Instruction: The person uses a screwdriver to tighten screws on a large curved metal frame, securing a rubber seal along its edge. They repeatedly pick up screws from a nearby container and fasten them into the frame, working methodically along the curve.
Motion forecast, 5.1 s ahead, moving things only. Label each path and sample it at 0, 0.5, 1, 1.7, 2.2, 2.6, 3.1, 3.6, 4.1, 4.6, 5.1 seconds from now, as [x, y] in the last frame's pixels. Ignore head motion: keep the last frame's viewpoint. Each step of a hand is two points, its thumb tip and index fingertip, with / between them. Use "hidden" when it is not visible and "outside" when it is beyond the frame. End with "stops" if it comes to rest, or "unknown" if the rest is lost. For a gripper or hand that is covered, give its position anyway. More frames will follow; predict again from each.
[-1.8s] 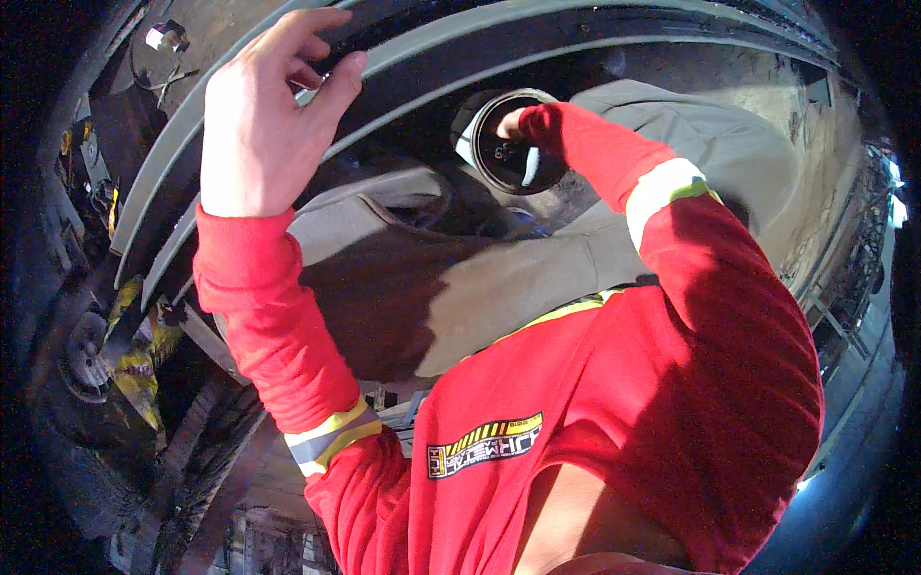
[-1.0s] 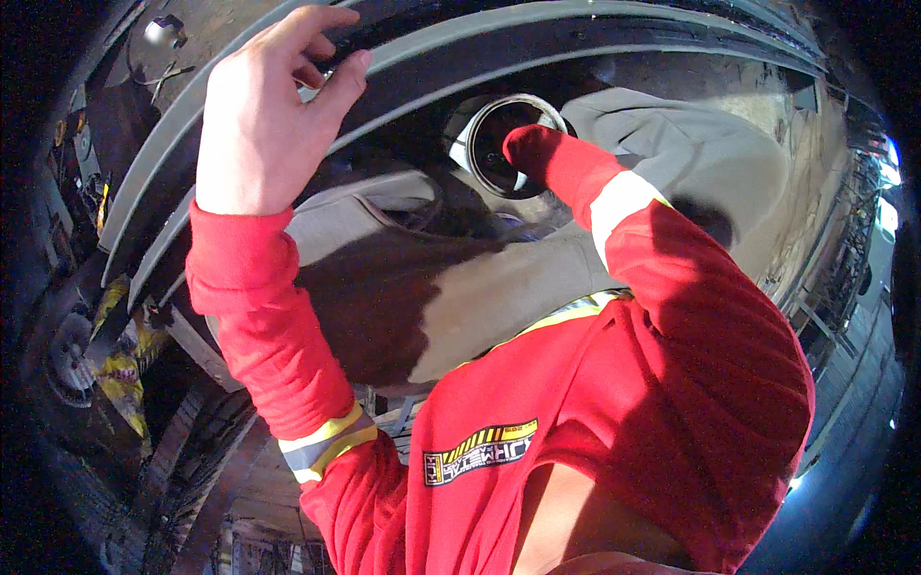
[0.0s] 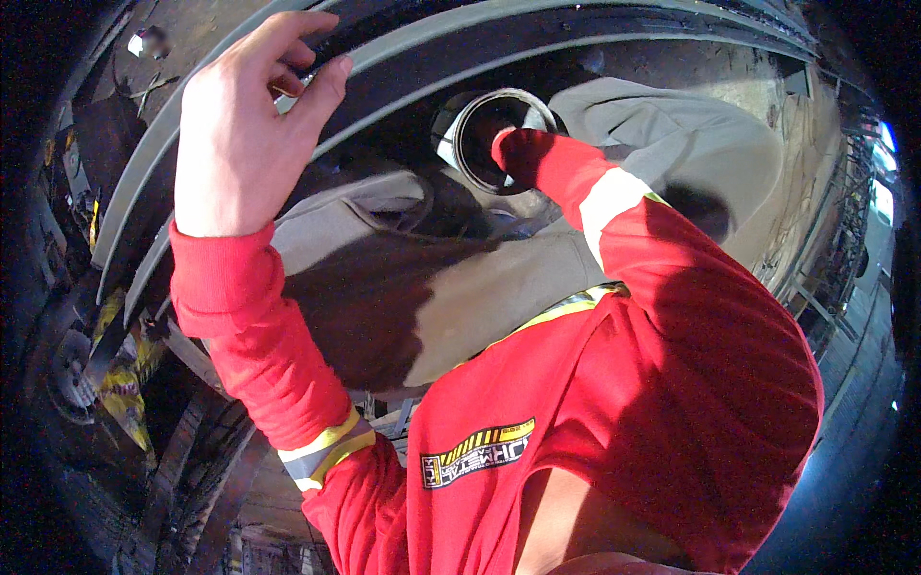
small dark screw: hidden hidden hidden hidden [517, 98] [535, 64] [506, 93] [481, 120] [487, 113] [454, 392] [448, 440]
small silver fastener: hidden hidden hidden hidden hidden [478, 93] [384, 145] hidden hidden hidden hidden
left hand: [338, 64]/[330, 23] [287, 149]/[280, 81] [280, 153]/[270, 90] [305, 109]/[295, 62] [499, 94]/[515, 103] [473, 72]/[488, 77] [342, 135]/[406, 149] [364, 503]/[375, 506] [389, 460]/[393, 459] [361, 463]/[361, 463] [349, 449]/[346, 447]
right hand: [498, 174]/[501, 167] [461, 175]/[467, 169] [461, 178]/[467, 172] [472, 170]/[481, 165] [503, 128]/[507, 113] [500, 85]/[504, 84] [528, 65]/[512, 76] [473, 57]/[461, 66] [472, 57]/[463, 69] [397, 404]/[381, 398] [469, 434]/[444, 443]

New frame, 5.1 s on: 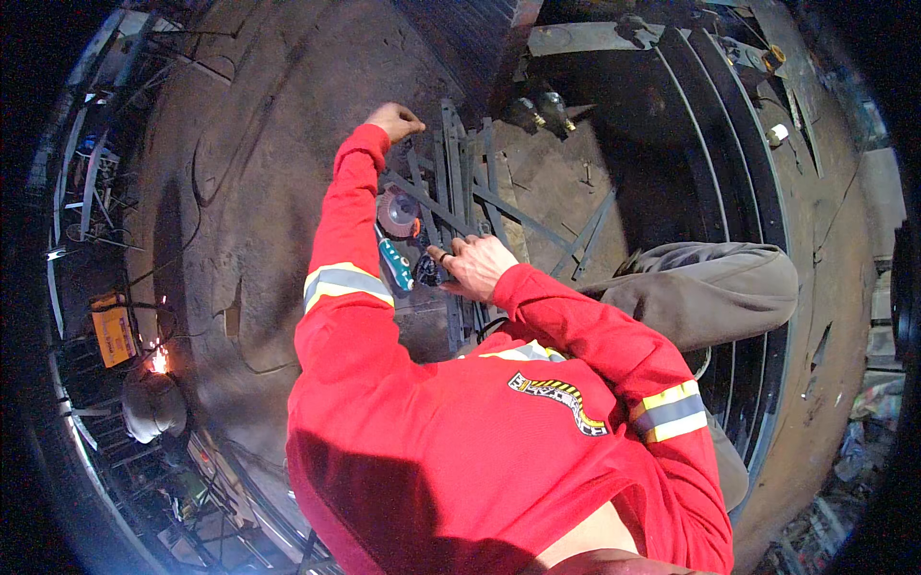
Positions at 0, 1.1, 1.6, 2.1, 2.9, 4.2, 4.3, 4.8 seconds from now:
long dark metal strip: hidden [381, 124] [344, 43] [371, 86] hidden hidden hidden hidden
flat grey metal strip: [432, 206] [482, 202] [439, 175] [469, 187] hidden hidden hidden hidden
small dark screw: [443, 256] hidden hidden hidden hidden hidden hidden outside
left hand: [421, 129]/[414, 125] outside outside outside [461, 90]/[457, 94] unknown
right hand: [448, 284]/[437, 250] [419, 276]/[416, 252] [438, 274]/[439, 260] [483, 188]/[470, 159] [474, 248]/[467, 234] unknown

